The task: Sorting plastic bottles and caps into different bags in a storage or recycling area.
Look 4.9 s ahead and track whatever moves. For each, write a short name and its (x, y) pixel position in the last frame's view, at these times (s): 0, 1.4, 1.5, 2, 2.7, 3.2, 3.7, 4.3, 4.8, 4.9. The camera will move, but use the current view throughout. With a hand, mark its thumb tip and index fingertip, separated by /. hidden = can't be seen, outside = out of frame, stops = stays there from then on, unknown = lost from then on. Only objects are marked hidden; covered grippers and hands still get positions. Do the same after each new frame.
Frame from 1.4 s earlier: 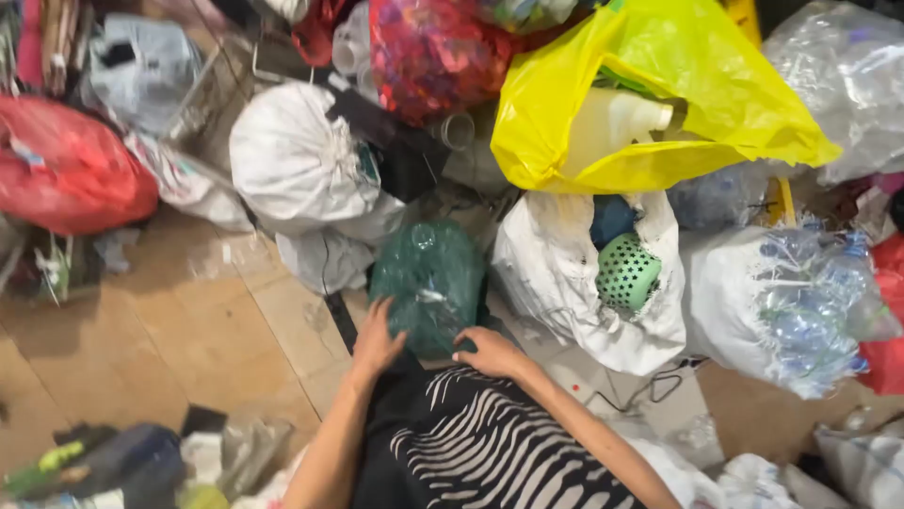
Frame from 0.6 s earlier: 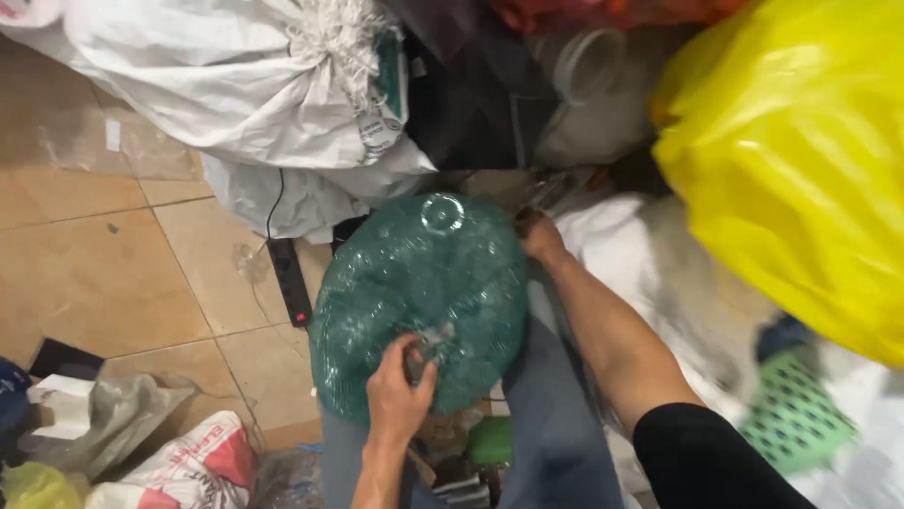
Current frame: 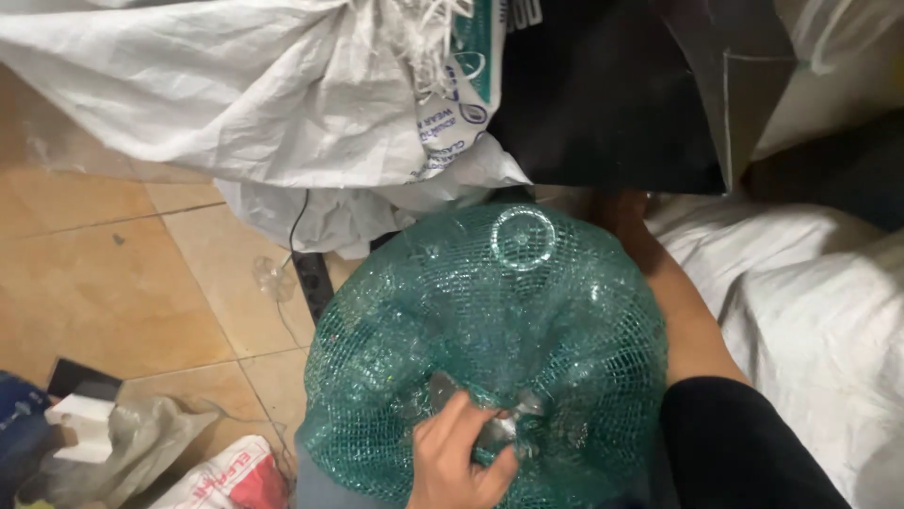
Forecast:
green mesh sack of bottles: (487, 361) outside outside hidden hidden hidden hidden hidden hidden hidden
left hand: (510, 446)/(497, 410) outside unknown
right hand: (547, 187)/(562, 169) outside outside outside unknown

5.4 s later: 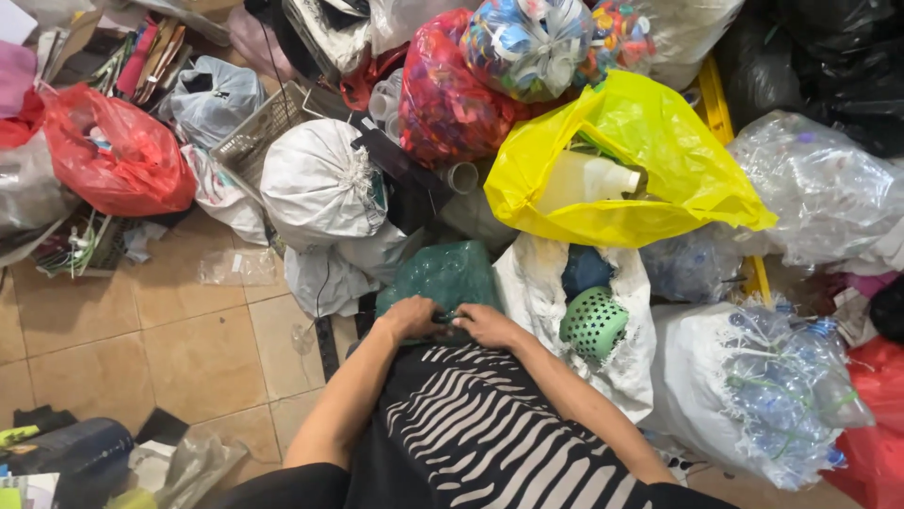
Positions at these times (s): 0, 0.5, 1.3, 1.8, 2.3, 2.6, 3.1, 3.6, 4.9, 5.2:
green mesh sack of bottles: (441, 283) (441, 294) (456, 246) (467, 229) (455, 256) (456, 273) (463, 273) (464, 281) (482, 251) (489, 263)
white sack holding a green basket: (579, 322) (579, 322) (579, 322) (579, 322) (579, 322) (579, 322) (597, 312) (607, 313) (636, 277) (630, 292)
left hand: (448, 337)/(444, 318) (463, 330)/(447, 322) (448, 261)/(448, 251) (452, 219)/(462, 207) (423, 237)/(431, 225) (411, 245)/(410, 237) (498, 257)/(486, 245) (471, 295)/(468, 288) (511, 208)/(501, 212) (515, 202)/(507, 206)
right hand: (454, 321)/(458, 324) (484, 318)/(486, 312) (461, 269)/(469, 254) (468, 226)/(482, 213) (482, 248)/(491, 236) (541, 301)/(559, 293) (620, 332)/(657, 329) (642, 323)/(649, 324) (611, 297)/(617, 292) (569, 300)/(585, 295)

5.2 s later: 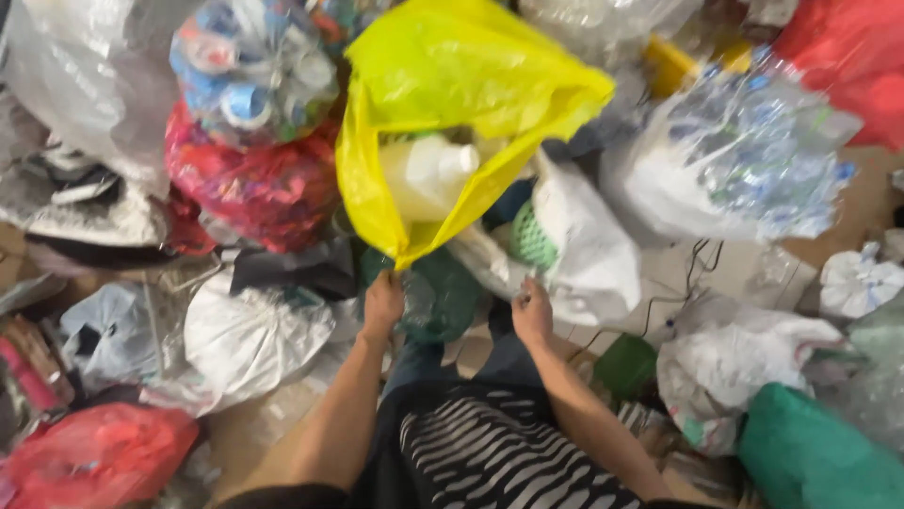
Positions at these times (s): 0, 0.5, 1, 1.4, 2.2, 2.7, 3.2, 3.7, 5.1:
green mesh sack of bottles: (428, 297) (387, 348) stops
white sack holding a green basket: (554, 243) (547, 289) stops
yellow plastic bag with a jug: (455, 120) (455, 120) (432, 169) (455, 215) (369, 376) (336, 379) (372, 272) (384, 265) (392, 213)
clear bag of blue and white lids: (257, 66) (257, 66) (257, 66) (257, 66) (257, 66) (257, 66) (257, 66) (257, 66) (208, 111)
left hand: (394, 274)/(392, 277) (391, 311)/(373, 298) (377, 276)/(373, 275) (414, 354)/(404, 349) outside outside (278, 441)/(233, 406) (365, 455)/(343, 404) (240, 133)/(218, 119)
right hand: (514, 298)/(522, 280) (480, 353)/(484, 327) (524, 317)/(533, 289) (579, 211)/(652, 167) (419, 316)/(423, 243) (490, 281)/(467, 265) (516, 307)/(514, 285) (445, 389)/(449, 361) (519, 401)/(531, 383)

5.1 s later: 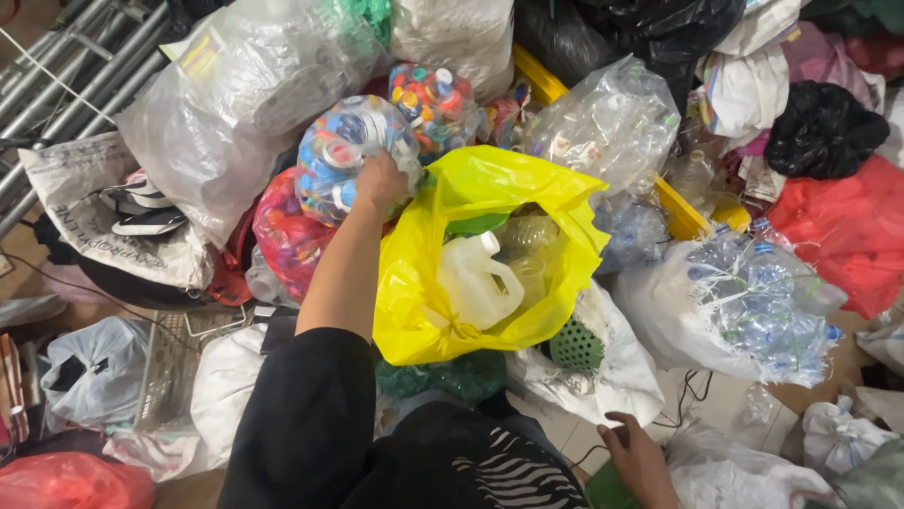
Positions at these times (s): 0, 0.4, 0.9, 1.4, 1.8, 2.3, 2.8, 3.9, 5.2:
clear bag of blue and white lids: (356, 156) (364, 161) (348, 153) (260, 318) (387, 504) outside outside outside outside
left hand: (400, 171)/(384, 159) (385, 165)/(382, 160) (343, 123)/(339, 131) (227, 338)/(208, 347) outside outside outside outside outside
right hand: (603, 429)/(610, 417) (609, 441)/(617, 432) (600, 462)/(606, 453) (533, 416)/(532, 401) (535, 436)/(502, 423) outside outside outside outside

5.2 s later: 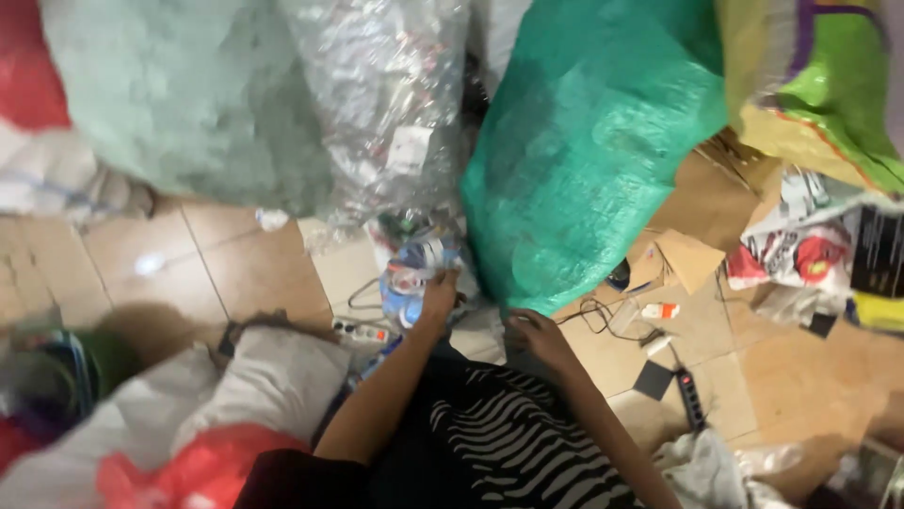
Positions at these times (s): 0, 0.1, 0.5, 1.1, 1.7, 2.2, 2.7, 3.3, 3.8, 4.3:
clear bag of blue and white lids: (424, 280) (419, 284) (414, 241) (429, 233) (466, 205) stops
left hand: (456, 269)/(459, 273) (456, 278)/(459, 281) (446, 255)/(434, 255) (444, 267)/(439, 267) (510, 260)/(508, 265) (625, 347)/(616, 347) (744, 462)/(734, 458) (805, 474)/(794, 470) outside outside
right hand: (515, 318)/(508, 312) (528, 328)/(521, 322) (581, 348)/(578, 339) (580, 325)/(579, 317) (604, 368)/(606, 359) (598, 471)/(598, 464) (662, 496)/(658, 487) outside outside outside

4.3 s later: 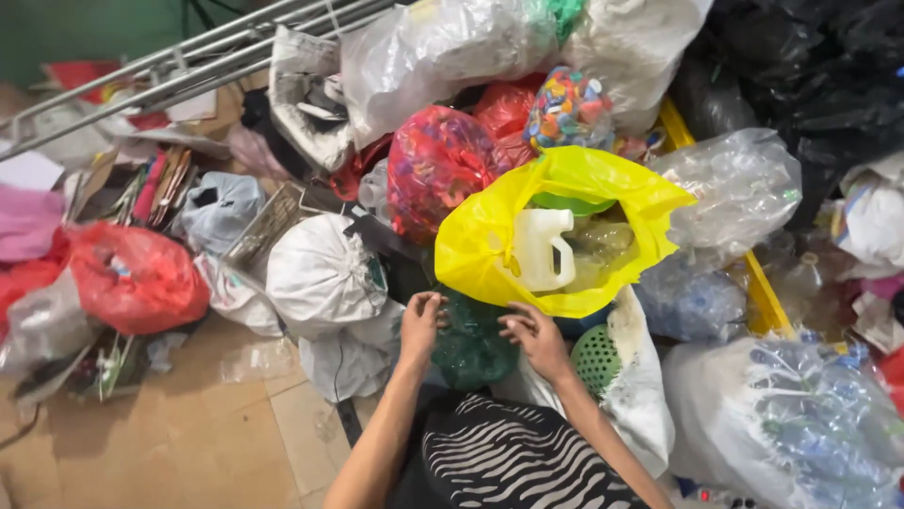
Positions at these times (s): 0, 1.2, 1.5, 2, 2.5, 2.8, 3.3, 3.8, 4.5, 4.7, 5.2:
yellow plastic bag with a jug: (558, 230) (558, 230) (558, 230) (558, 230) (558, 230) (558, 230) (555, 232) (545, 242) (550, 236) (546, 233) (534, 231)
red bag of colorful bottle caps: (441, 170) (430, 124) (433, 129) (431, 142) (413, 143) (407, 159) (399, 149) (411, 117) (433, 127) stops
left hand: (436, 296)/(440, 297) (487, 113)/(491, 126) (478, 124)/(479, 133) (446, 101)/(451, 107) (387, 120)/(390, 126) (379, 143)/(374, 153) (385, 126)/(385, 123) (393, 32)/(405, 46) (418, 179)/(424, 183) (436, 229)/(433, 208) (468, 232)/(457, 209)
right hand: (511, 323)/(508, 305) (466, 247)/(486, 241) (482, 239)/(501, 232) (468, 219)/(484, 210) (470, 223)/(484, 211) (456, 216)/(466, 202) (444, 228)/(450, 222) (449, 235)/(454, 235) (443, 234)/(448, 233) (440, 230)/(447, 226) (501, 230)/(504, 223)

